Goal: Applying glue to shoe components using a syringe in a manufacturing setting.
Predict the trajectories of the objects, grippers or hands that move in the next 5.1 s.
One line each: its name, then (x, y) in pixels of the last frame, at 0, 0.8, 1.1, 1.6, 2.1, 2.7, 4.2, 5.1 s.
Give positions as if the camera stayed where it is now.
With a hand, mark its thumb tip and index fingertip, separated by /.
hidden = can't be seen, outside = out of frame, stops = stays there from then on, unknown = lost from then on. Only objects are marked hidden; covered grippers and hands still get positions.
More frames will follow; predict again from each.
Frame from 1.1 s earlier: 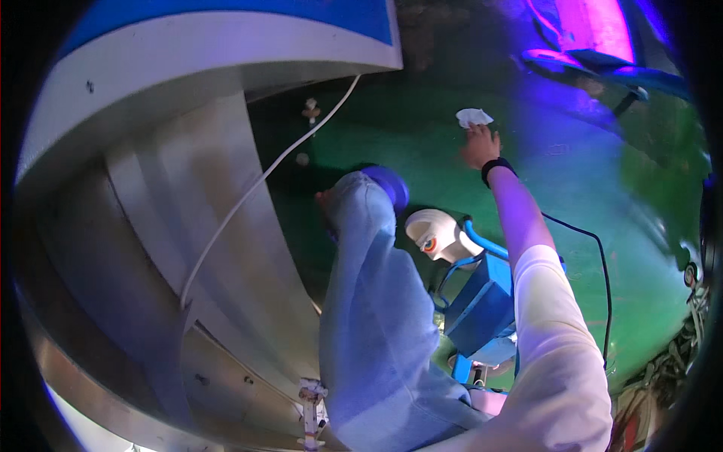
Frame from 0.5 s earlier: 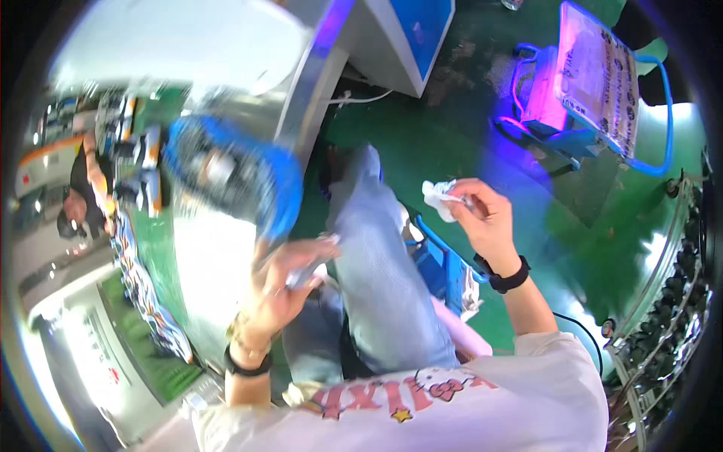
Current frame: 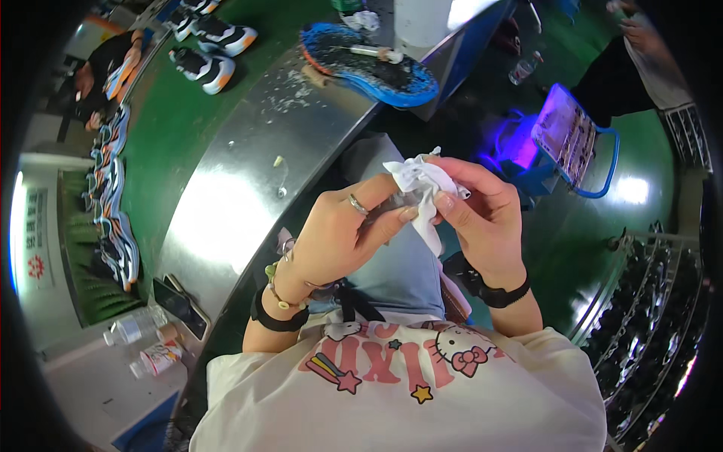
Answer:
crumpled white cloth: (421, 189) (262, 204) (232, 152) (299, 214) (322, 198) (388, 24) hidden hidden
small clear plastic glue applicator: (393, 203) hidden hidden hidden hidden (260, 251) (237, 289) (236, 242)
small cream-colored applicator tip: (278, 162) (278, 162) (278, 162) (278, 162) (278, 162) (278, 162) (276, 162) (214, 226)
left hand: (409, 214)/(403, 190) (285, 229)/(307, 225) (241, 177)/(238, 159) (282, 239)/(315, 247) (326, 233)/(301, 212) (275, 250)/(251, 226) (239, 292)/(238, 268) (243, 238)/(238, 224)
right hand: (441, 194)/(435, 158) (238, 203)/(250, 180) (204, 152)/(203, 134) (269, 219)/(267, 189) (299, 214)/(305, 190) (381, 16)/(378, 12) (283, 153)/(278, 150) (224, 211)/(220, 213)

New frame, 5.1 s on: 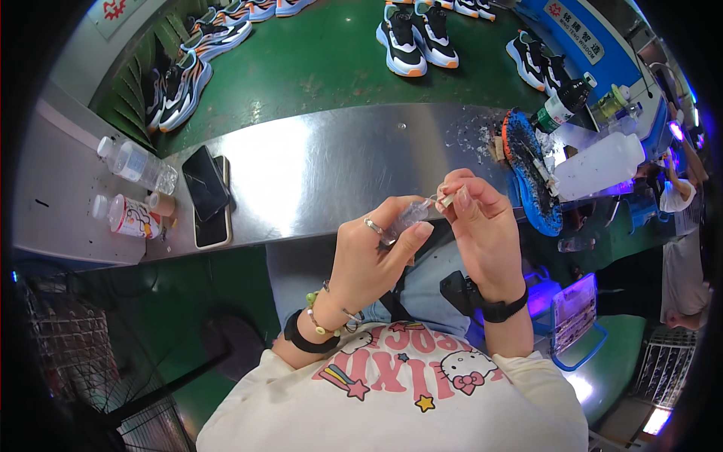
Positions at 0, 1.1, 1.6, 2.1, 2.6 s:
small clear plastic glue applicator: (408, 220) (408, 282) (421, 277) (393, 242) (362, 205)
left hand: (428, 227)/(423, 208) (421, 296)/(420, 287) (432, 292)/(438, 296) (411, 306)/(394, 297) (370, 213)/(361, 182)
right hand: (456, 198)/(447, 194) (448, 281)/(445, 280) (467, 265)/(457, 263) (426, 280)/(410, 281) (402, 209)/(392, 187)

